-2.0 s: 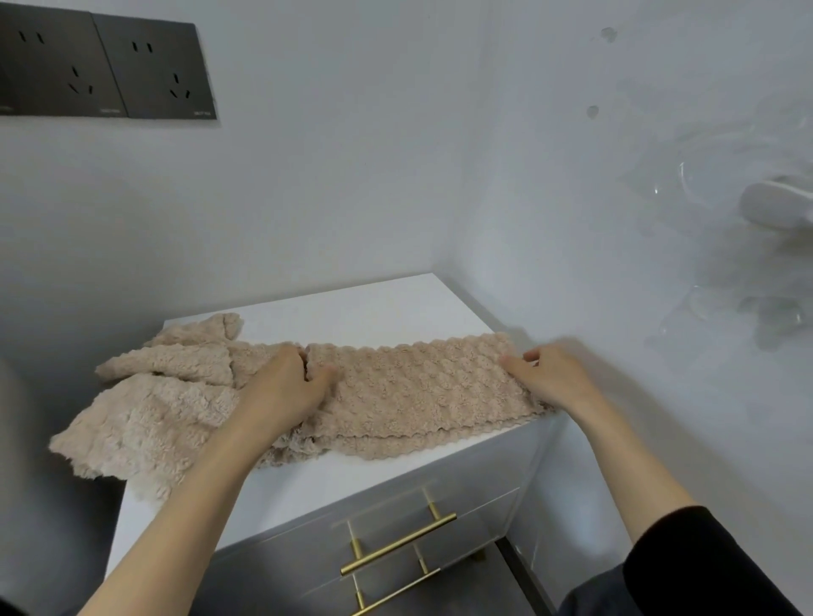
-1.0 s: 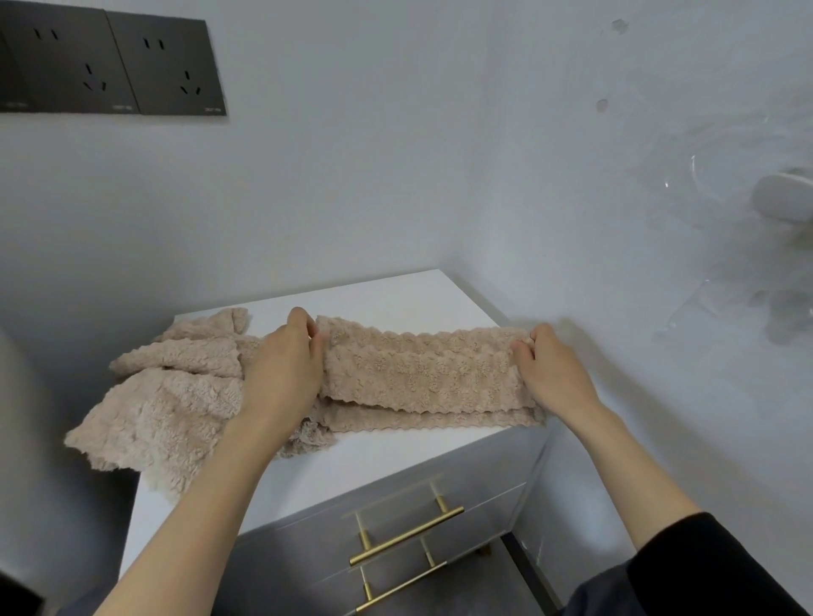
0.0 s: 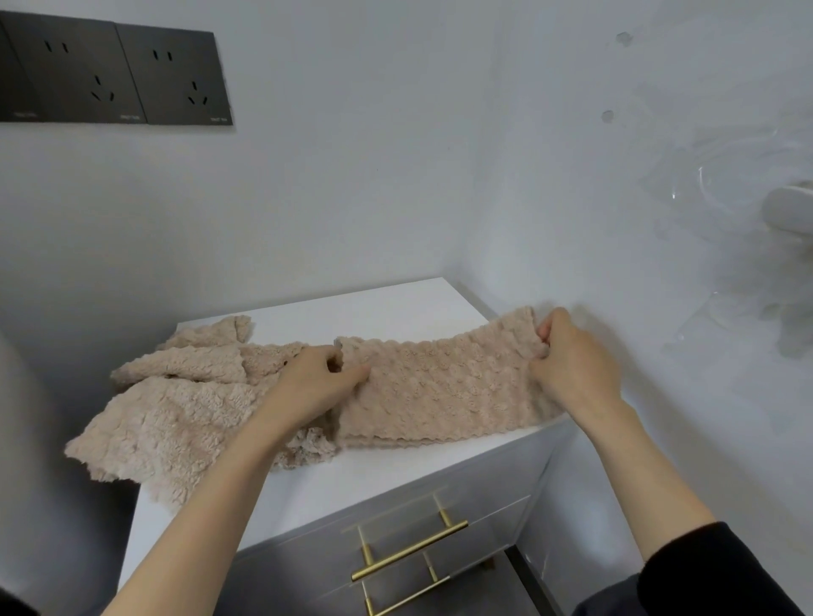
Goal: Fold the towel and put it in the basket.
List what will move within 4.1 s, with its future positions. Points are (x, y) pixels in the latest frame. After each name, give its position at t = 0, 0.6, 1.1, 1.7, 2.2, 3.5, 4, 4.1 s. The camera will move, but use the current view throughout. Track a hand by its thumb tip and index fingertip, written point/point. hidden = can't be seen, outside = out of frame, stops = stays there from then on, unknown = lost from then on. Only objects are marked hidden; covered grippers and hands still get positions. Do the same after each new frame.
beige textured towel: (445, 387) (427, 355) (425, 355) (439, 358) stops
left hand: (370, 363)/(342, 377) (417, 403)/(418, 424) (382, 392)/(385, 371) (404, 404)/(421, 388) (413, 383)/(381, 412) (406, 386)/(393, 382) (398, 406)/(412, 382) (397, 400)/(406, 385)
right hand: (549, 355)/(544, 336) (453, 338)/(414, 277) (422, 426)/(419, 405) (493, 402)/(467, 387) (479, 399)/(466, 388) (475, 418)/(451, 381) (498, 406)/(470, 390) (497, 397)/(477, 385)

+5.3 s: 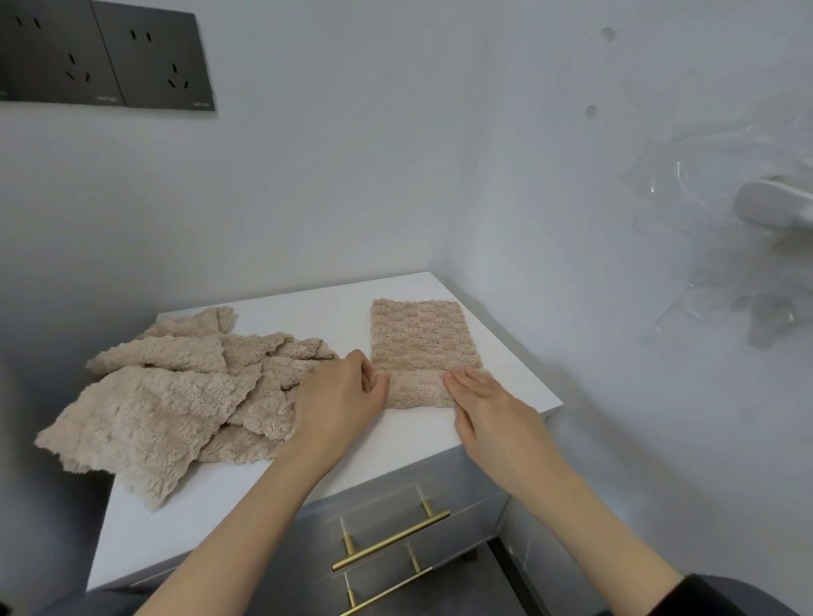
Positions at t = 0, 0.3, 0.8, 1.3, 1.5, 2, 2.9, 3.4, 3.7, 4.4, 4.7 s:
beige textured towel: (423, 356) (423, 354) (427, 363) (422, 357) (424, 358) (426, 361) (427, 378) (424, 374) (419, 376) (428, 377) (430, 382)
left hand: (381, 365)/(370, 374) (377, 388)/(401, 371) (392, 375)/(366, 396) (393, 366)/(366, 390) (393, 366)/(364, 391) (394, 367)/(401, 357) (380, 371)/(363, 397) (381, 370)/(367, 386) (382, 361)/(376, 357) (387, 374)/(370, 392) (382, 364)/(361, 389)
right hand: (456, 394)/(440, 357) (481, 400)/(448, 362) (479, 371)/(472, 378) (447, 398)/(422, 360) (431, 407)/(412, 366) (474, 388)/(451, 353) (477, 368)/(472, 370) (435, 421)/(416, 373) (468, 396)/(453, 350) (475, 373)/(459, 380) (465, 359)/(462, 382)

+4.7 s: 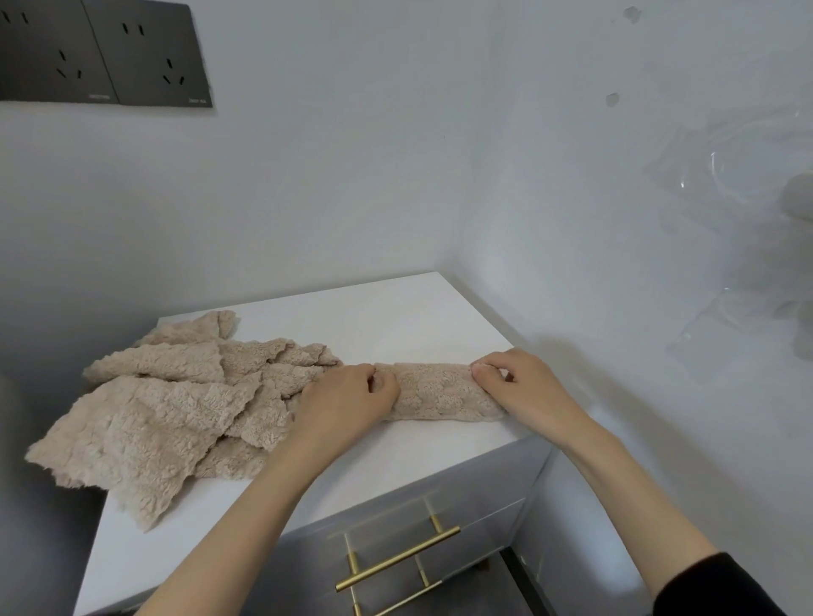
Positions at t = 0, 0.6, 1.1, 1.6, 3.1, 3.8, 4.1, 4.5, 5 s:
beige textured towel: (438, 392) (433, 398) (525, 409) outside outside outside outside outside hidden
left hand: (387, 372)/(366, 399) (396, 375)/(374, 393) (465, 362)/(458, 378) outside/(757, 543) outside outside outside outside (595, 472)/(628, 465)
right hand: (475, 367)/(472, 391) (462, 396)/(476, 399) (573, 403)/(584, 399) outside outside outside outside outside (788, 598)/(733, 535)

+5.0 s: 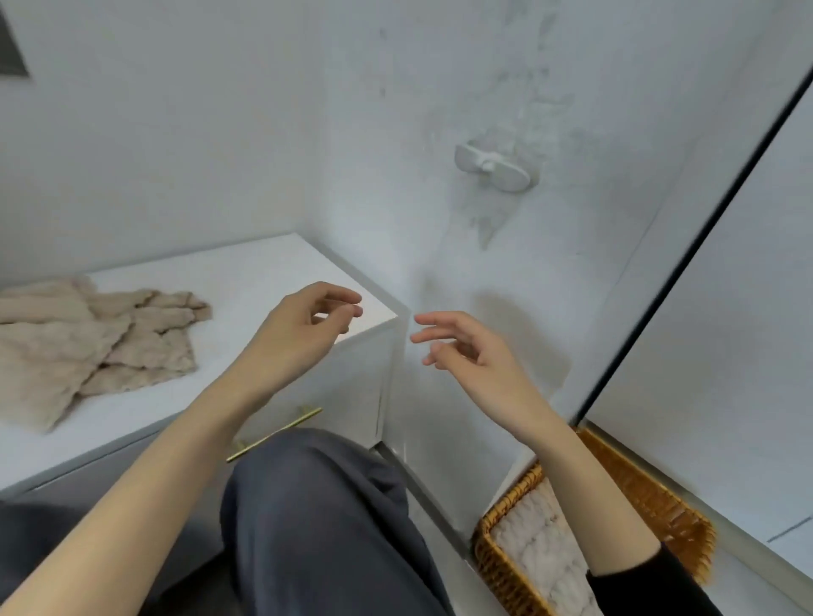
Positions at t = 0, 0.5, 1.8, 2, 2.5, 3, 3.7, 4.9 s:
beige textured towel: (48, 362) outside (172, 282) (209, 288) (247, 283) (246, 314) (250, 309) (272, 308)
left hand: (350, 304)/(366, 299) (98, 315)/(84, 287) (175, 262)/(165, 237) (239, 325)/(207, 239) (239, 261)/(229, 262) (245, 308)/(242, 296) (189, 301)/(153, 252) (181, 285)/(171, 263)
right hand: (442, 347)/(416, 322) (250, 303)/(222, 283) (232, 276)/(216, 271) (269, 239)/(252, 237) (314, 229)/(296, 226) (276, 292)/(293, 282) (334, 272)/(338, 260) (350, 267)/(358, 253)

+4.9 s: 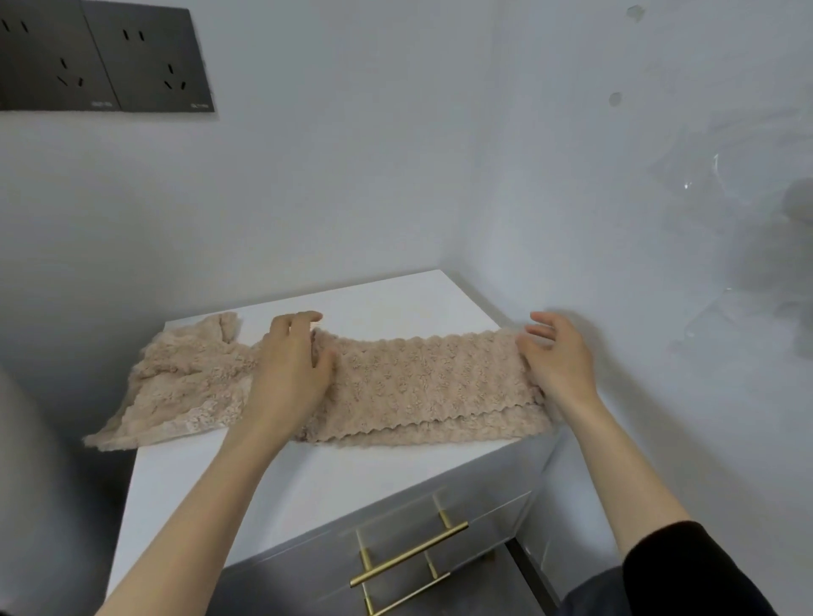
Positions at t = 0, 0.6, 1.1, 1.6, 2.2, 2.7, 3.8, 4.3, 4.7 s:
beige textured towel: (426, 387) (431, 388) (424, 389) (424, 391) (436, 355) (436, 371) (439, 368) stops
left hand: (326, 342)/(318, 314) (333, 362)/(314, 385) (320, 363)/(308, 352) (334, 383)/(303, 356) (447, 434)/(439, 400) (417, 412)/(425, 394) (414, 426)/(406, 411) (408, 390)/(366, 417) (405, 385)/(370, 419)
right hand: (522, 333)/(531, 312) (525, 349)/(534, 361) (536, 369)/(545, 384) (516, 393)/(550, 419) (457, 295)/(442, 264) (451, 347)/(443, 343) (495, 398)/(482, 400) (505, 394)/(491, 388) (442, 435)/(427, 386)

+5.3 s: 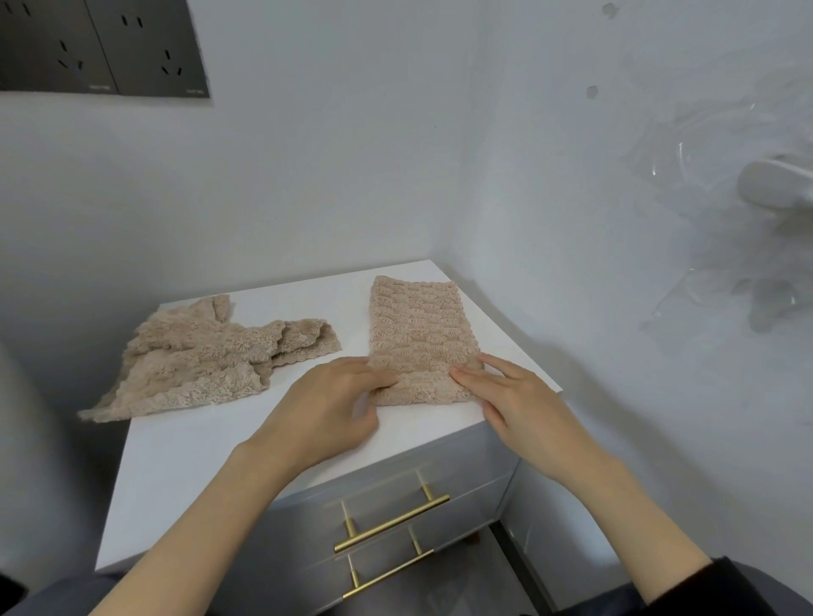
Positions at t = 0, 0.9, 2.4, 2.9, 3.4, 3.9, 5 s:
beige textured towel: (423, 343) (423, 351) (430, 359) (431, 352) (430, 354) (434, 355) (424, 369)
left hand: (374, 397)/(402, 366) (378, 361)/(368, 383) (390, 358)/(365, 385) (394, 355)/(372, 380) (385, 369)/(401, 360) (392, 356)/(389, 357) (389, 348)/(384, 356)
right hand: (482, 394)/(447, 364) (486, 363)/(482, 352) (477, 358)/(490, 363) (435, 400)/(416, 359) (478, 383)/(456, 348) (486, 358)/(476, 349) (457, 386)/(442, 338)

